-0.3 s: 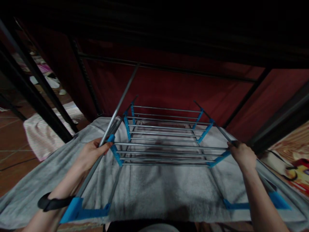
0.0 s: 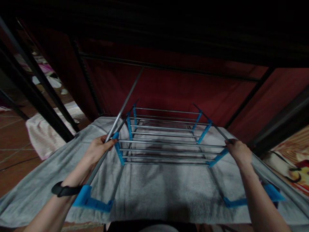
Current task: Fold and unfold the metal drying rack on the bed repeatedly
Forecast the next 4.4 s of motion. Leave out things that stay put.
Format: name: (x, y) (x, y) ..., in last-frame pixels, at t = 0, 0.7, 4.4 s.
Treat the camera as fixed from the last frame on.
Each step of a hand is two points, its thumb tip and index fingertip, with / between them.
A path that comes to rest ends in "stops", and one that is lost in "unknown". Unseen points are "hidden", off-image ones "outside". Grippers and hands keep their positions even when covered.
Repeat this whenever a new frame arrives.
silver metal rod: (123, 108) (134, 117) (174, 196)
left hand: (119, 140)/(113, 144) (118, 137)/(114, 135) (162, 204)/(161, 202)
right hand: (226, 141)/(228, 142) (224, 142)/(226, 141) (209, 193)/(208, 192)

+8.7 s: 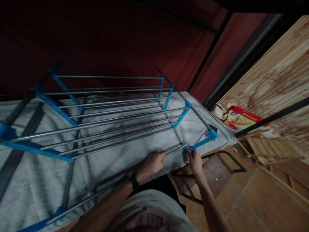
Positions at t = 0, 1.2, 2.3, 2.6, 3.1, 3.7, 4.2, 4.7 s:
silver metal rod: (130, 177) (132, 180) (133, 179) (134, 178) (134, 178) (148, 174) stops
left hand: (166, 160)/(168, 157) (162, 167)/(165, 163) (162, 167)/(165, 163) (163, 167)/(166, 163) (163, 167)/(166, 165) (166, 169)/(166, 166) (131, 185)/(136, 177) outside/(64, 230)
right hand: (190, 152)/(190, 150) (189, 151)/(189, 150) (189, 151)/(189, 150) (189, 153)/(189, 150) (188, 155)/(188, 150) (165, 169)/(165, 163) (166, 171)/(160, 163) (145, 181)/(132, 181)

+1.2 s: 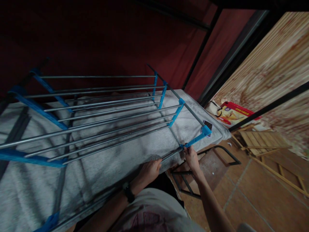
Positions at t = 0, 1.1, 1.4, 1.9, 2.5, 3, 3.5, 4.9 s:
silver metal rod: (129, 180) (130, 179) (131, 179) (131, 179) (146, 174) (144, 176) (144, 175) (143, 178)
left hand: (159, 165)/(162, 161) (159, 165)/(162, 161) (160, 165)/(163, 161) (160, 166)/(163, 163) (163, 168)/(163, 164) (128, 186)/(133, 178) outside outside/(64, 223)
right hand: (185, 148)/(185, 147) (185, 148)/(185, 147) (185, 150)/(185, 147) (185, 152)/(184, 147) (162, 168)/(162, 161) (163, 169)/(157, 162) (143, 180)/(129, 182) (123, 196)/(114, 193)

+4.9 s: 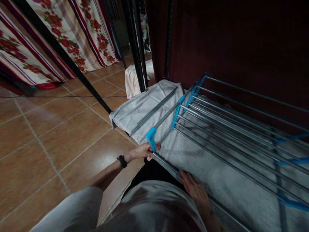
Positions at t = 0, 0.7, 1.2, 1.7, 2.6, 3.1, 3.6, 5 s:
silver metal rod: (208, 197) (208, 195) (209, 195) (208, 194) (200, 184) (199, 181) (199, 181) (204, 184)
left hand: (156, 159)/(158, 153) (157, 155)/(159, 153) (155, 153)/(157, 150) (155, 154)/(158, 148) (156, 152)/(157, 144) unknown
right hand: (183, 182)/(180, 172) (184, 179)/(180, 171) (184, 179)/(180, 171) (184, 178)/(181, 171) (200, 188)/(200, 188) (199, 186)/(202, 187) (199, 184)/(203, 186) (210, 193)/(210, 189)

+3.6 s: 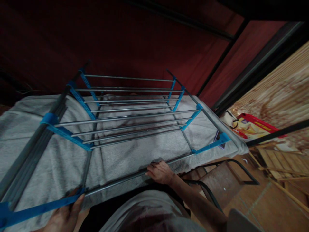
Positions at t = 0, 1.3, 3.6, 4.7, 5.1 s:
metal rack with blue plastic brackets: (139, 119) (142, 125) (140, 122) (138, 119) (142, 120)
silver metal rod: (145, 172) (149, 171) (146, 167) (144, 167) (153, 165)
right hand: (146, 175)/(150, 172) (154, 172)/(154, 168) (197, 146)/(200, 146) (136, 175)/(137, 171) (139, 174)/(137, 173)

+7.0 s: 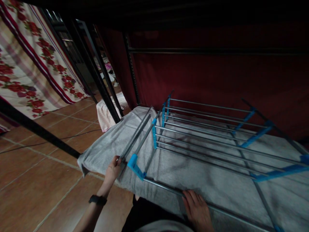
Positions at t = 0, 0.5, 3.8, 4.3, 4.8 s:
silver metal rod: (135, 134) (115, 102) (203, 200) (204, 200) (205, 199)
left hand: (122, 159)/(121, 159) (127, 168)/(125, 167) unknown
right hand: (185, 200)/(183, 194) (186, 200)/(183, 194) (244, 211)/(236, 207) (252, 214)/(244, 208) (267, 219)/(259, 213)

